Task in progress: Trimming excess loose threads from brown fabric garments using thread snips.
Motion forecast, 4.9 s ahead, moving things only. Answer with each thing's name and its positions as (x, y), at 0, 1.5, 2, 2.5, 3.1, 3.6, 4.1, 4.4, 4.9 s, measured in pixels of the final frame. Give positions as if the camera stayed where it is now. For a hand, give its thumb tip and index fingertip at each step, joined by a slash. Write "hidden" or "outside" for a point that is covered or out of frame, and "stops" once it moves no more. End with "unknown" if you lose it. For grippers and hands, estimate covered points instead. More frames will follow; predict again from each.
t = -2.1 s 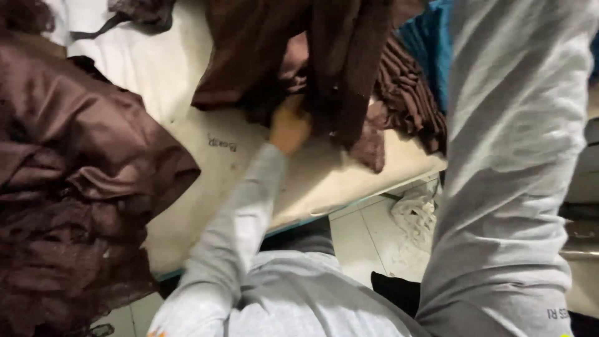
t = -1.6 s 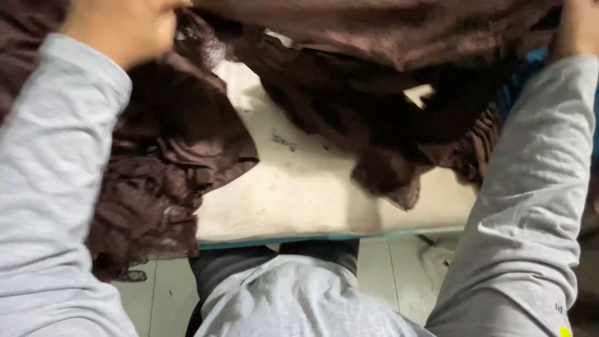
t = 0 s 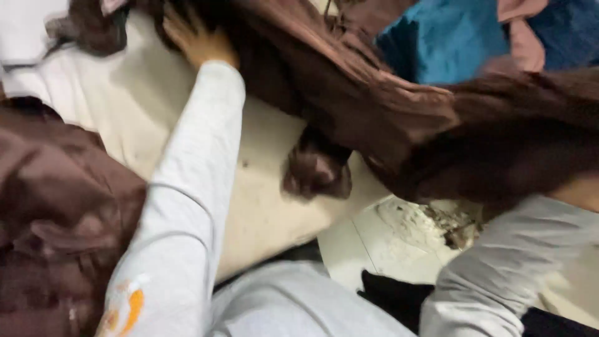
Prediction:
brown satin and lace dress: (384, 112) (281, 153) (277, 151) (273, 155) (264, 171) (249, 186) (276, 154) stops
red-handled thread snips: hidden (239, 243) (241, 243) (243, 243) (247, 264) (273, 227) (268, 239) (249, 260) (250, 258)
left hand: (234, 34)/(223, 19) (217, 230)/(136, 201) (148, 210)/(156, 199) (168, 234)/(166, 224) (110, 248)/(166, 223) (111, 262)/(153, 213) (118, 264)/(138, 222) (172, 248)/(158, 220) (197, 241)/(186, 222)
right hand: (588, 62)/(584, 65) (218, 190)/(220, 213) (218, 214)/(222, 196) (221, 205)/(223, 213) (223, 202)/(208, 208) (274, 185)/(255, 187) (246, 207)/(242, 213) (222, 228)/(225, 226) (232, 222)/(234, 219)

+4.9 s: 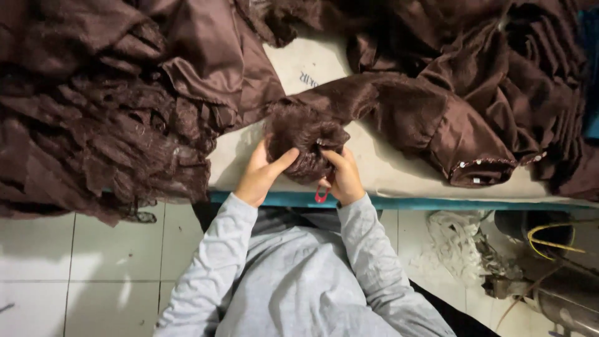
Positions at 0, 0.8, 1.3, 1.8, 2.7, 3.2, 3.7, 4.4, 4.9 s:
brown satin and lace dress: (412, 94) (438, 75) (451, 65) (449, 57) (408, 96) (396, 108) (271, 79) (243, 88) (240, 99)
red-handled thread snips: (323, 190) (333, 174) (355, 163) (359, 154) hidden hidden hidden hidden hidden
left hand: (295, 146)/(287, 127) (315, 107)/(307, 112) (313, 89)/(311, 89) (289, 59)/(287, 53) (344, 190)/(346, 131) (317, 145)/(329, 130) (99, 127)/(49, 100) (297, 116)/(293, 90) (145, 114)/(148, 90)
right hand: (322, 149)/(324, 147) (342, 133)/(339, 129) (353, 110)/(354, 110) (371, 102)/(365, 110) (380, 146)/(393, 117) (417, 179)/(431, 168) (312, 181)/(307, 183) (272, 174)/(274, 175) (367, 95)/(381, 80)

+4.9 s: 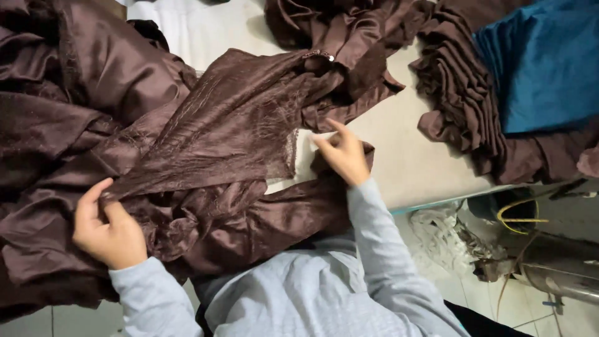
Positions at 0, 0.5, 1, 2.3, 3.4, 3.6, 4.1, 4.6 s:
brown satin and lace dress: (197, 168) (173, 169) (179, 174) (161, 169) (180, 184) (180, 179) (174, 175) (187, 173)
red-handled thread snips: hidden hidden hidden hidden (360, 195) (357, 193) (356, 181) (358, 167)
left hand: (106, 205)/(106, 183) (32, 238)/outside (77, 156)/(69, 128) (45, 202)/outside (342, 192)/(329, 161) (310, 164)/(312, 172) (322, 188)/(312, 160) (304, 157)/(308, 157)
right hand: (313, 139)/(323, 122) (299, 145)/(295, 144) (348, 95)/(351, 79) (306, 138)/(301, 131) (356, 152)/(356, 156) (351, 149)/(344, 144) (387, 144)/(363, 134) (334, 163)/(353, 139)

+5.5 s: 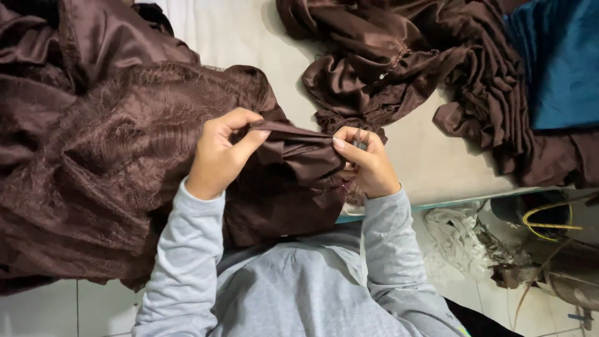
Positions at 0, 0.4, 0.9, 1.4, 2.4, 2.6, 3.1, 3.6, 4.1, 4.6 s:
brown satin and lace dress: (164, 168) (163, 168) (156, 179) (186, 173) (203, 166) (209, 163) (210, 166) (174, 176) (159, 183) (158, 180)
red-handled thread snips: (358, 150) (364, 147) (386, 163) (428, 138) (435, 148) (437, 149) (461, 199) (383, 155) (368, 145) (367, 140)
left hand: (266, 127)/(269, 127) (280, 141)/(289, 151) (233, 140)/(247, 127) (128, 149)/(143, 146) (139, 142)/(149, 139) (185, 141)/(191, 106) (356, 150)/(362, 142) (341, 140)/(347, 141) (318, 129)/(326, 137) (302, 129)/(311, 125)
right hand: (334, 140)/(336, 150) (357, 118)/(340, 119) (391, 122)/(389, 122) (436, 112)/(442, 131) (440, 123)/(443, 140) (449, 123)/(441, 134) (495, 158)/(486, 162) (345, 153)/(348, 148) (335, 147)/(340, 145) (350, 131)/(351, 106)

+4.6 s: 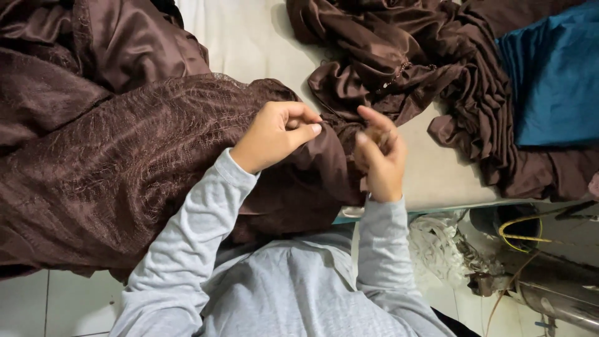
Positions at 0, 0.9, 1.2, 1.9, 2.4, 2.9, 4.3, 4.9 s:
brown satin and lace dress: (168, 168) (175, 168) (174, 168) (231, 168) (237, 167) (229, 161) (221, 181) (216, 192)
red-handled thread snips: (374, 143) (355, 142) (353, 144) (449, 120) (457, 147) (416, 180) (304, 238) (313, 178)
left hand: (313, 128)/(323, 125) (319, 119)/(329, 110) (318, 119)/(328, 110) (252, 183)/(249, 120) (228, 123)/(209, 100) (375, 204)/(357, 198) (312, 88)/(301, 93) (276, 117)/(268, 123)
right hand: (359, 133)/(362, 109) (349, 147)/(348, 117) (345, 144)/(340, 116) (437, 96)/(447, 99) (466, 113)/(466, 134) (424, 150)/(420, 159) (281, 218)/(275, 212) (307, 104)/(299, 113)

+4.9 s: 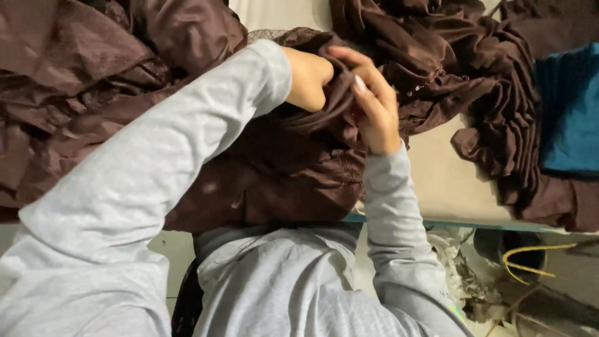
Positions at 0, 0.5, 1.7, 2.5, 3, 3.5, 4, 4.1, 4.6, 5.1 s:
brown satin and lace dress: (248, 159) (238, 145) (249, 153) (249, 152) (249, 149) (254, 146) (257, 151) (252, 149) stops
red-handled thread snips: (347, 157) (366, 102) (332, 102) (325, 110) (327, 104) (317, 121) (323, 118) (328, 107) (339, 99) (358, 103)
left hand: (315, 96)/(307, 101) (271, 84)/(296, 53) (290, 93)/(297, 70) (285, 106)/(308, 58) (299, 78)/(314, 57) (306, 74)/(310, 72) (302, 93)/(302, 89) (290, 89)/(287, 90) (266, 74)/(260, 87) (249, 80)/(243, 94)
right hand: (356, 82)/(343, 92) (340, 90)/(334, 88) (295, 103)/(296, 93) (298, 109)/(295, 102) (313, 105)/(300, 79) (316, 89)/(319, 92) (310, 80)/(307, 92) (305, 88)/(304, 96) (301, 124)/(327, 93) (331, 116)/(340, 99)

